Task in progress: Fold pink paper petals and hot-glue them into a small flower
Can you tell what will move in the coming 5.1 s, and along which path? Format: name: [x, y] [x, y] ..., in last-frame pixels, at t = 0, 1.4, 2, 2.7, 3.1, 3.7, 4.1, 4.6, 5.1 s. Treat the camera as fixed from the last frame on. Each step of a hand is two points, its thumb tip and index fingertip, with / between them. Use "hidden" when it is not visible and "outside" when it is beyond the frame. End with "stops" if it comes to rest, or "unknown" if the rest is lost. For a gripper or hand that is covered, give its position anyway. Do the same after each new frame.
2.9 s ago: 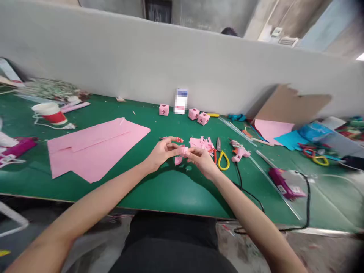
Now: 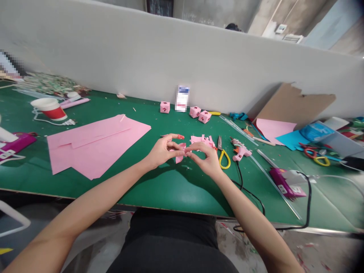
left hand: [186, 153]/[183, 139] [188, 161]/[188, 144] [187, 157]/[186, 140] [183, 148]/[183, 139] [184, 152]/[183, 140] [184, 150]/[184, 142] [184, 150]/[183, 142] [186, 151]/[183, 142] [182, 145]/[184, 139]
right hand: [187, 155]/[185, 152] [186, 160]/[185, 162] [188, 156]/[188, 157] [188, 154]/[186, 152] [190, 151]/[186, 152] [189, 151]/[189, 152] [188, 149]/[189, 147] [188, 150]/[187, 153] [194, 145]/[187, 149]

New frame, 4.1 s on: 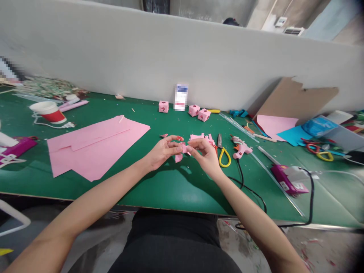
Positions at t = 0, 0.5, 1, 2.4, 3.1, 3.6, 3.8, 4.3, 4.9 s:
left hand: [183, 149]/[182, 141] [185, 151]/[182, 141] [181, 144]/[183, 138] [185, 152]/[179, 141] [185, 154]/[182, 141] stops
right hand: [187, 148]/[188, 146] [187, 149]/[187, 152] [193, 143]/[186, 148] [185, 155]/[187, 146] [186, 155]/[189, 151] [187, 157]/[189, 156] [187, 157]/[188, 157] [188, 153]/[188, 156] [187, 155]/[184, 152]

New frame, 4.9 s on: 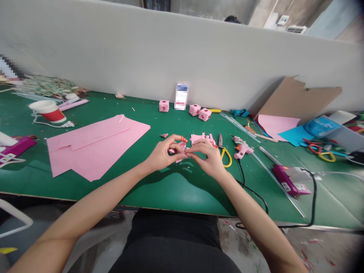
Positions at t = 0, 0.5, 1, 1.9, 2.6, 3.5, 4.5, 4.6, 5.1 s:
small folded pink paper piece: [184, 149] [184, 150] [187, 153] [185, 162] [186, 154] [185, 160] [186, 149] [187, 151] [187, 152]
left hand: [187, 156]/[186, 143] [188, 158]/[188, 145] [188, 159]/[186, 145] [186, 163]/[187, 148] [185, 154]/[184, 144] [185, 161]/[185, 145] [182, 148]/[181, 143] [182, 155]/[184, 148] [182, 162]/[188, 146]
right hand: [188, 155]/[185, 153] [187, 155]/[187, 155] [192, 148]/[188, 155] [186, 157]/[188, 164] [190, 149]/[193, 156] [187, 158]/[186, 161] [193, 154]/[195, 160] [196, 155]/[198, 160] [193, 150]/[199, 157]

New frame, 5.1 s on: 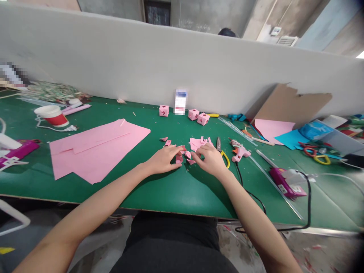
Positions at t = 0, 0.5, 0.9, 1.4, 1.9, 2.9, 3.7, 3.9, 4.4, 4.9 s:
left hand: [181, 165]/[187, 149] [184, 158]/[186, 146] [183, 158]/[185, 147] [186, 153]/[185, 142] [184, 154]/[181, 139] [186, 156]/[183, 138] [186, 155]/[184, 139] [186, 156]/[184, 139] [185, 156]/[183, 141] [184, 158]/[185, 144]
right hand: [192, 153]/[197, 160] [189, 151]/[187, 151] [183, 156]/[186, 148] [192, 155]/[186, 155] [190, 151]/[185, 147] [187, 154]/[188, 156] [186, 155]/[187, 153] [186, 154]/[186, 152] [185, 157]/[185, 156] [184, 158]/[185, 159]

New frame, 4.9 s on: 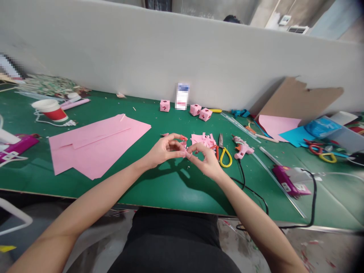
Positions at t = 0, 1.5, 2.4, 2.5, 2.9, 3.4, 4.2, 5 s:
left hand: [186, 155]/[186, 140] [186, 150]/[182, 134] [186, 151]/[184, 137] [186, 152]/[184, 138] [187, 152]/[184, 137] [188, 155]/[184, 141] [186, 150]/[181, 139] [188, 159]/[186, 144]
right hand: [186, 154]/[186, 156] [188, 149]/[187, 149] [190, 147]/[190, 150] [190, 148]/[190, 152] [186, 151]/[187, 153] [187, 152]/[188, 154] [188, 152]/[185, 150] [186, 155]/[187, 158]

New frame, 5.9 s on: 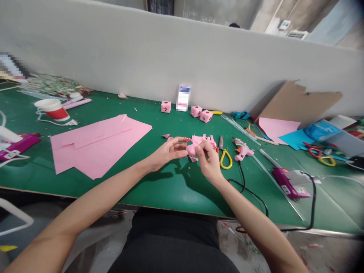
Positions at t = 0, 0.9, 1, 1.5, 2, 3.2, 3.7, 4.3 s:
left hand: [188, 152]/[191, 141] [187, 153]/[187, 139] [188, 154]/[187, 140] [188, 155]/[188, 141] [188, 156]/[187, 144] [187, 153]/[186, 142] [188, 158]/[188, 145] [188, 161]/[188, 147]
right hand: [197, 147]/[197, 155] [193, 150]/[190, 148] [191, 150]/[190, 155] [194, 146]/[191, 152] [187, 157]/[187, 155] [191, 154]/[187, 153] [190, 154]/[188, 157] [188, 158]/[189, 161]

